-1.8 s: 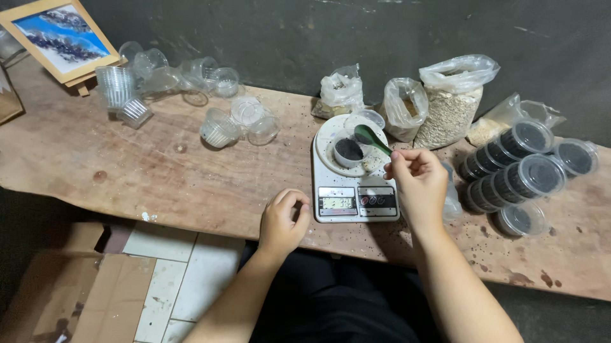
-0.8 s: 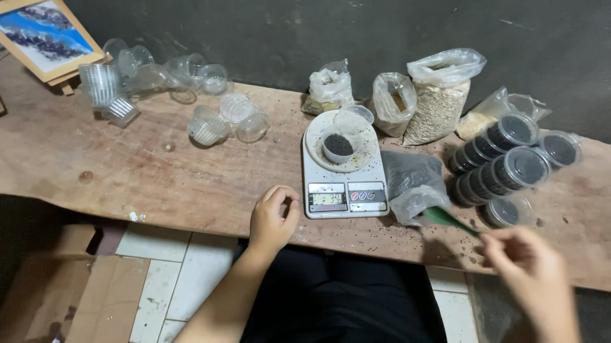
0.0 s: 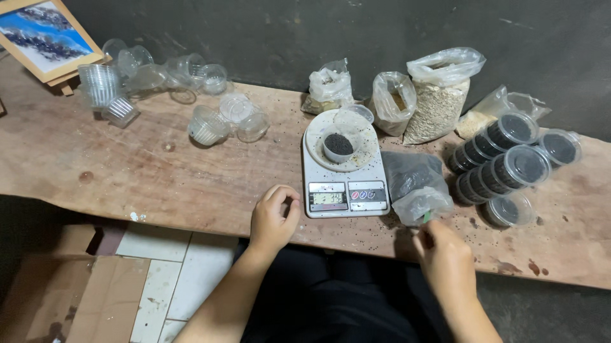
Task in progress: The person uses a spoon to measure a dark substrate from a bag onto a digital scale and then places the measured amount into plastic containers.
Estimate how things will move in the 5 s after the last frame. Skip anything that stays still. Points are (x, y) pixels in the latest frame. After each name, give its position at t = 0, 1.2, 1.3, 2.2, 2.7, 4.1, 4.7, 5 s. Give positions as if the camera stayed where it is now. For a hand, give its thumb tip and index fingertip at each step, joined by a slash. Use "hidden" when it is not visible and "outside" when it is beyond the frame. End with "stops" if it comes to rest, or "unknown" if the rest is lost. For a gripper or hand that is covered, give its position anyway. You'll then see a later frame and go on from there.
green plastic spoon: (427, 217) (412, 217) (413, 218) (430, 229) (425, 232) (355, 139) (438, 194) (441, 223)
right hand: (417, 239)/(429, 244) (421, 223)/(422, 224) (423, 224)/(424, 224) (463, 249)/(461, 248) (466, 250)/(466, 256) (372, 133)/(373, 134) (492, 216)/(490, 217) (476, 250)/(476, 246)

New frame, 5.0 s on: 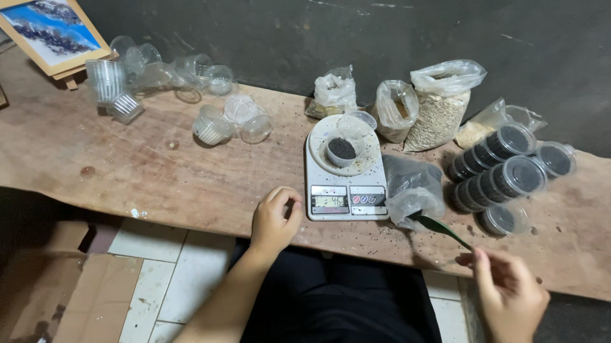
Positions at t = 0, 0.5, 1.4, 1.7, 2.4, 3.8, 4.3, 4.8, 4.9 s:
green plastic spoon: (441, 229) (417, 215) (426, 213) (429, 211) (421, 218) (424, 219) (433, 227) (438, 237) (435, 238)
right hand: (476, 256)/(475, 253) (419, 219)/(424, 215) (414, 222)/(415, 220) (429, 218)/(435, 218) (429, 229)/(428, 228) (437, 230)/(432, 228) (464, 248)/(460, 245) (477, 262)/(471, 260) (475, 262)/(469, 260)

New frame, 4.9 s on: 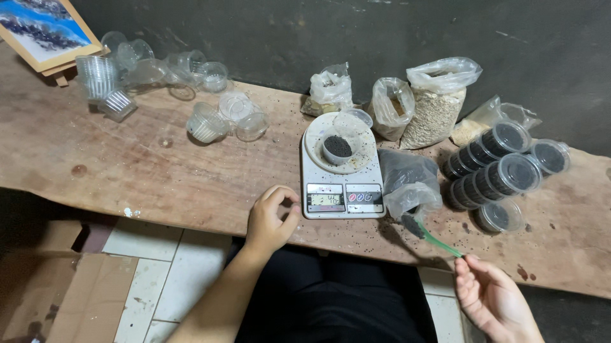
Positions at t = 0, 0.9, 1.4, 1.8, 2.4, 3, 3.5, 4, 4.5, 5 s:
green plastic spoon: (429, 236) (384, 145) (372, 135) (364, 129) (367, 126) (424, 143) (459, 209) (348, 148) stops
right hand: (469, 260)/(462, 259) (420, 154)/(419, 156) (404, 138)/(403, 140) (395, 131)/(396, 133) (391, 136)/(393, 135) (452, 177)/(452, 177) (500, 233)/(502, 238) (368, 160)/(365, 159) (373, 159)/(369, 160) (382, 153)/(384, 153)

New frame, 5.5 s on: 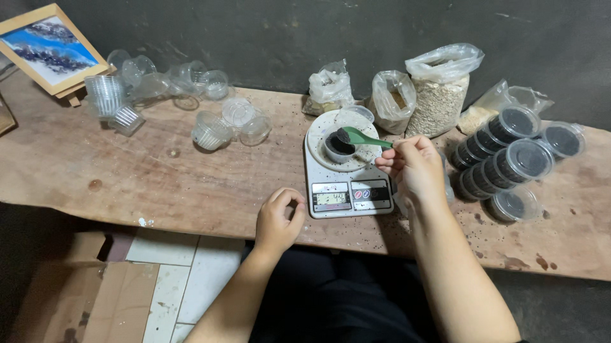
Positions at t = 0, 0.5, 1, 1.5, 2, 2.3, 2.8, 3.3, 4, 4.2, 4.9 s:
green plastic spoon: (363, 139) (368, 138) (370, 136) (369, 136) (370, 136) (370, 137) (421, 170) (455, 228) (417, 218) stops
left hand: (300, 204)/(302, 205) (300, 204)/(302, 205) (300, 205)/(302, 205) (300, 204)/(302, 205) (300, 205)/(301, 206) (300, 205)/(301, 205) (299, 207)/(300, 207) (298, 206)/(300, 207) (329, 183)/(307, 151) (353, 174)/(314, 134) (359, 164)/(315, 127)
right hand: (396, 143)/(400, 144) (400, 144)/(403, 143) (403, 143)/(406, 142) (402, 143)/(405, 142) (403, 143)/(408, 143) (403, 143)/(408, 143) (464, 176)/(469, 182) (501, 237)/(506, 244) (431, 255)/(459, 245) (411, 274)/(430, 264) (408, 273)/(415, 267)

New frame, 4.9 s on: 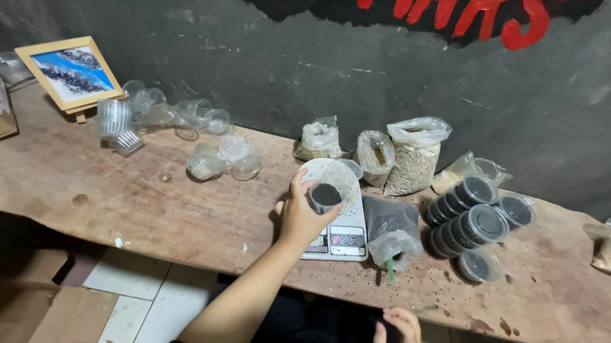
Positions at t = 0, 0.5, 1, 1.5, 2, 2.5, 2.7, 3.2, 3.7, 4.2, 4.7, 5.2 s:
clear lidded cup of dark substrate: (325, 198) (343, 211) (336, 225) (333, 236) (403, 255) (484, 256) (487, 258) stops
short stack of clear plastic cups: (204, 164) (204, 164) (204, 164) (204, 164) (204, 164) (204, 164) (204, 164) (204, 164) (215, 162) (216, 164) (222, 170) (217, 170)
left hand: (341, 208)/(305, 170) (357, 230)/(326, 180) (348, 246)/(323, 188) (347, 255)/(335, 218) (307, 244)/(284, 203) (264, 232)/(251, 209) (254, 230)/(242, 210) (235, 208)/(225, 192) (224, 176)/(204, 149) (228, 177)/(207, 143) (226, 181)/(223, 143) (226, 173)/(212, 166)
right hand: (379, 321)/(386, 316) (378, 250)/(392, 215) (361, 256)/(347, 228) (336, 263)/(338, 232) (397, 278)/(412, 252) (478, 276)/(495, 252) (481, 272)/(489, 254) (474, 291)/(489, 277) (470, 297)/(482, 286) (467, 297)/(468, 288) (465, 297)/(464, 291) (466, 299)/(461, 292)

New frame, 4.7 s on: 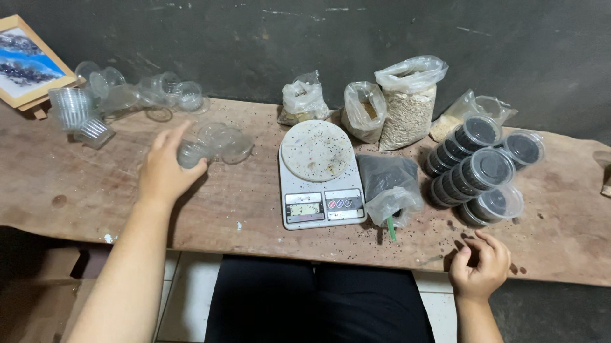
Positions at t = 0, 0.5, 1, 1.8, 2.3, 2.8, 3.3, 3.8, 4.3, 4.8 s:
empty clear cup with hinged lid: hidden (195, 146) (206, 134) (309, 159) (315, 160) (309, 157) (318, 158) (327, 153) (308, 151) (306, 146)
left hand: (203, 163)/(192, 121) (201, 154)/(184, 149) (211, 138)/(204, 144) (328, 166)/(312, 157) (329, 168)/(317, 145) (318, 154)/(308, 147) (322, 158)/(321, 148) (333, 149)/(327, 139) (299, 139)/(292, 127) (313, 136)/(292, 119)

